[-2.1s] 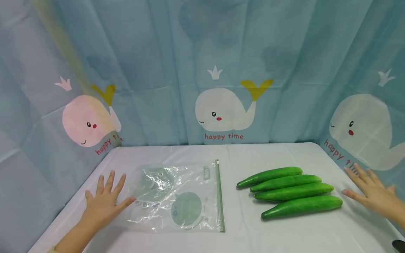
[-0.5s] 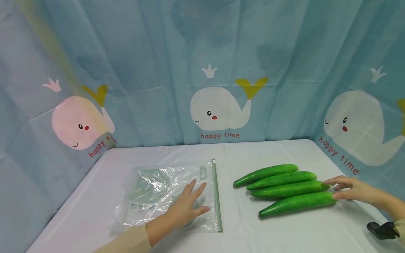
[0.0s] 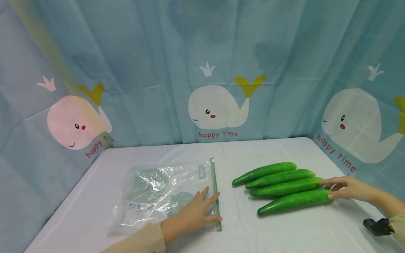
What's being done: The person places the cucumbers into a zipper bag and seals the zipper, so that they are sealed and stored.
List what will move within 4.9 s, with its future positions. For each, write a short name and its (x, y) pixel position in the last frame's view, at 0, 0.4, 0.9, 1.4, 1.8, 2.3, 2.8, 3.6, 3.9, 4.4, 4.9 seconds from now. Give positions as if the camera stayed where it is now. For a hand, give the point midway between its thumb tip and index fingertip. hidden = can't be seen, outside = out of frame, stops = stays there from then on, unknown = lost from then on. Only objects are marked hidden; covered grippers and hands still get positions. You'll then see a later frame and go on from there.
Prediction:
clear zipper bag: (167, 196) (168, 196) (166, 195) (162, 191) (161, 189) stops
green cucumber: (296, 201) (297, 201) (297, 202) (292, 191) (275, 176) (257, 170) (245, 167) (236, 166) (229, 167) (222, 166) (215, 167)
left hand: (218, 208) (222, 210) (211, 208) (204, 202) (200, 197) stops

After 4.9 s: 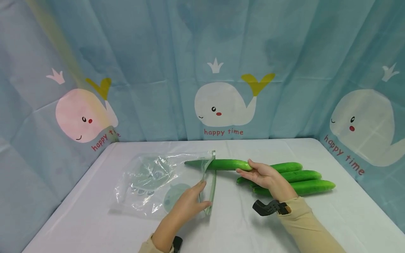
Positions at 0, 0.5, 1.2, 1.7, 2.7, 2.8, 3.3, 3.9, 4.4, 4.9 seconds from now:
green cucumber: (220, 164) (215, 165) (209, 164) (204, 163) (197, 161) (197, 161) (191, 161) (183, 160) stops
right hand: (243, 163) (237, 164) (231, 163) (225, 163) (220, 164) (219, 164) (215, 162) (211, 161) (212, 163) (224, 163)

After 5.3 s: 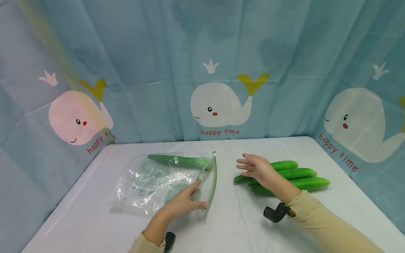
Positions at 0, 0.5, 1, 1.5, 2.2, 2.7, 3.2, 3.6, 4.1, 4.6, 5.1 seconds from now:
green cucumber: (294, 185) (294, 185) (294, 185) (294, 185) (294, 185) (294, 185) (289, 186) (290, 185) (291, 179) (279, 177) (265, 173)
right hand: (241, 156) (267, 156) (278, 172) (286, 190) (287, 191) (291, 190) (301, 189) (307, 186) (313, 171) (307, 167) (294, 168)

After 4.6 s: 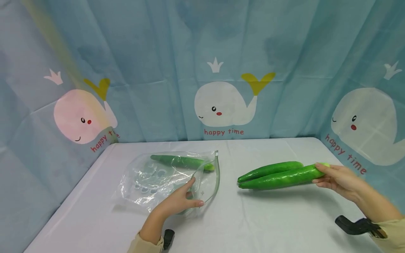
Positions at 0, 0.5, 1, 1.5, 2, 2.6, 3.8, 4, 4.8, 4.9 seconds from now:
green cucumber: (285, 179) (270, 175) (261, 174) (254, 173) (249, 173) (239, 173) (220, 175) (216, 175) (208, 175) (207, 175)
right hand: (313, 169) (300, 170) (290, 169) (283, 169) (276, 169) (263, 168) (244, 171) (241, 172) (231, 174) (230, 174)

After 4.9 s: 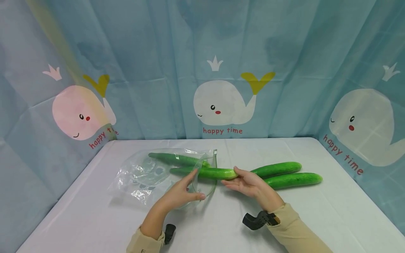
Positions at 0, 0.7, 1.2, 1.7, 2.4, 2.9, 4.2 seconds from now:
green cucumber: (205, 173) (196, 172) (187, 175) (181, 173) (177, 172) stops
right hand: (227, 173) (218, 174) (211, 179) (205, 178) (203, 179) (223, 172) (289, 166)

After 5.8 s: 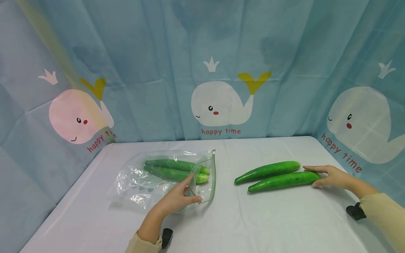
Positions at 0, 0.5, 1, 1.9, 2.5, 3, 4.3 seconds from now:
green cucumber: (285, 180) (286, 180) (286, 177) (273, 182) (257, 182) (246, 184) (230, 185)
right hand: (305, 178) (307, 180) (313, 175) (303, 177) (285, 175) (271, 177) (253, 182)

